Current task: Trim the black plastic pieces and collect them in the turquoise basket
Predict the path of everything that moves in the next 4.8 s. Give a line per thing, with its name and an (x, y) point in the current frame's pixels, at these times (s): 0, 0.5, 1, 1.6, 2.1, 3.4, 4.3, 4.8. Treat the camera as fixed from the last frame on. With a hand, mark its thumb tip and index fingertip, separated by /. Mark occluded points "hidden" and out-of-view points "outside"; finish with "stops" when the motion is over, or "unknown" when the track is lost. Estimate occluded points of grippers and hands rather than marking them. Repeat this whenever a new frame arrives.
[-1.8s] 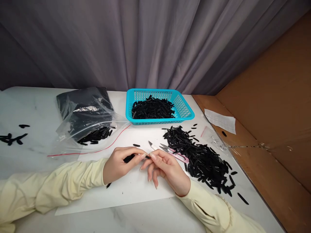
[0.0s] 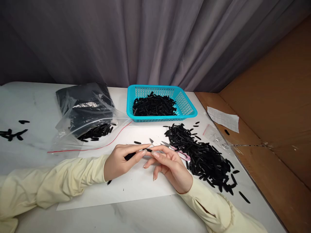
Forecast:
left hand: (144, 152)/(153, 145) (143, 153)/(154, 147) (143, 155)/(155, 147) (144, 155)/(154, 147) (143, 153)/(150, 139) (145, 156)/(152, 153) (145, 155)/(152, 150) (145, 158)/(155, 153)
right hand: (154, 153)/(151, 151) (154, 153)/(151, 152) (153, 153)/(149, 153) (154, 154)/(151, 149) (167, 115)/(167, 114) (154, 154)/(153, 160) (155, 154)/(150, 162) (149, 160)/(146, 167)

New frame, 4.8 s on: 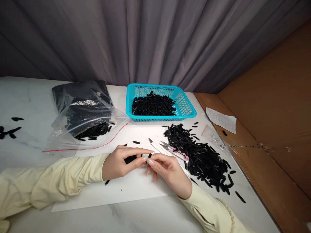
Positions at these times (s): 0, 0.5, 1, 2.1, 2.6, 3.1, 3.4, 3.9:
handful of black plastic pieces: (130, 159) (131, 159) (130, 158) (131, 158) (128, 155) (129, 155) (130, 155) (128, 149)
black plastic piece: hidden hidden hidden hidden hidden hidden (133, 151) (144, 149)
left hand: (144, 158)/(154, 153) (145, 158)/(153, 150) (144, 156)/(152, 150) (144, 157)/(154, 148) (140, 140)/(149, 139) (138, 138)/(145, 139) (138, 138)/(146, 138) (139, 142)/(148, 144)
right hand: (148, 161)/(144, 167) (154, 154)/(155, 158) (155, 155)/(152, 156) (154, 157)/(155, 153) (163, 111)/(165, 104) (139, 152)/(137, 151) (135, 156)/(130, 149) (149, 148)/(148, 156)

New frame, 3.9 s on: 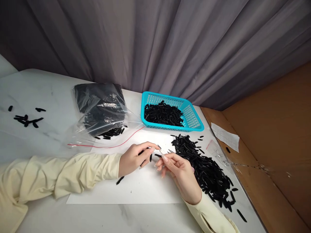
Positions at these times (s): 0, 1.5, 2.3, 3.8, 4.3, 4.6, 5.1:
handful of black plastic pieces: (141, 153) (142, 157) (143, 158) (143, 163) stops
left hand: (154, 148)/(160, 151) (155, 156)/(161, 152) (151, 160)/(160, 140) (156, 164)/(163, 158) (156, 164)/(163, 159) (156, 165)/(166, 160) (156, 163)/(164, 158)
right hand: (163, 156)/(160, 163) (164, 158)/(163, 162) (153, 154)/(145, 156) (168, 156)/(161, 165) (167, 160)/(159, 172) (167, 162)/(159, 170) (167, 160)/(157, 165)

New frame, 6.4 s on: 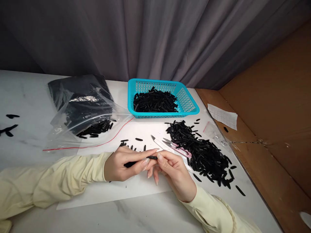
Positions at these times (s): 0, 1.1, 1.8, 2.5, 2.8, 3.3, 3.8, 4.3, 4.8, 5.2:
handful of black plastic pieces: (130, 164) (130, 166) (130, 167) (130, 167) (131, 160) (133, 152) (133, 154) (132, 152) (130, 146) (130, 145)
black plastic piece: hidden hidden hidden hidden hidden hidden (136, 150) (153, 152) stops
left hand: (144, 161)/(160, 150) (144, 161)/(161, 150) (144, 162)/(160, 149) (144, 162)/(160, 150) (144, 157)/(157, 141) (144, 156)/(150, 130) (144, 160)/(154, 139) (148, 152)/(156, 154) (147, 142)/(151, 151) (147, 141)/(150, 149)
right hand: (158, 155)/(149, 162) (158, 156)/(149, 161) (157, 159)/(149, 160) (158, 161)/(156, 154) (161, 153)/(159, 151) (149, 135)/(139, 139) (145, 150)/(138, 154) (154, 156)/(155, 158) (154, 156)/(156, 154) (157, 155)/(157, 160)

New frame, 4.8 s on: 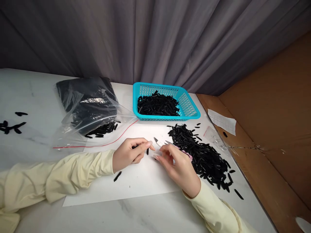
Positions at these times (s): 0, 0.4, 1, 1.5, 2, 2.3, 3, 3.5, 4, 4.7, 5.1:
handful of black plastic pieces: (135, 147) (135, 146) (138, 153) stops
left hand: (152, 144)/(155, 152) (152, 143)/(154, 150) (153, 152)/(156, 145) (154, 153)/(160, 150) (152, 154)/(159, 150) (151, 154)/(159, 148) (151, 151)/(159, 151) (152, 153)/(160, 148) (152, 153)/(157, 151) stops
right hand: (157, 157)/(160, 156) (160, 157)/(160, 161) (160, 156)/(156, 147) (158, 158)/(154, 153) (162, 151)/(158, 155) (162, 155)/(157, 152) (163, 154)/(160, 153) (162, 155)/(161, 152) (162, 154)/(161, 152) (161, 156)/(162, 150) (159, 157)/(162, 152)

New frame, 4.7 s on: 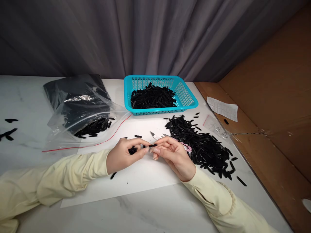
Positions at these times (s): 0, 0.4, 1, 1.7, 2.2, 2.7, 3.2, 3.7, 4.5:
handful of black plastic pieces: (133, 150) (133, 151) (135, 150) (133, 153) (131, 154) (131, 154) (131, 154) (131, 155) (130, 157)
left hand: (147, 148)/(149, 148) (146, 149)/(151, 147) (145, 152)/(150, 134) (147, 152)/(154, 144) (146, 151)/(155, 148) stops
right hand: (155, 150)/(157, 144) (153, 151)/(157, 146) (139, 141)/(135, 142) (156, 145)/(157, 145) (157, 147)/(157, 149) (158, 148)/(159, 147) (159, 148)/(159, 148) (159, 151)/(158, 150) (157, 149)/(156, 150)

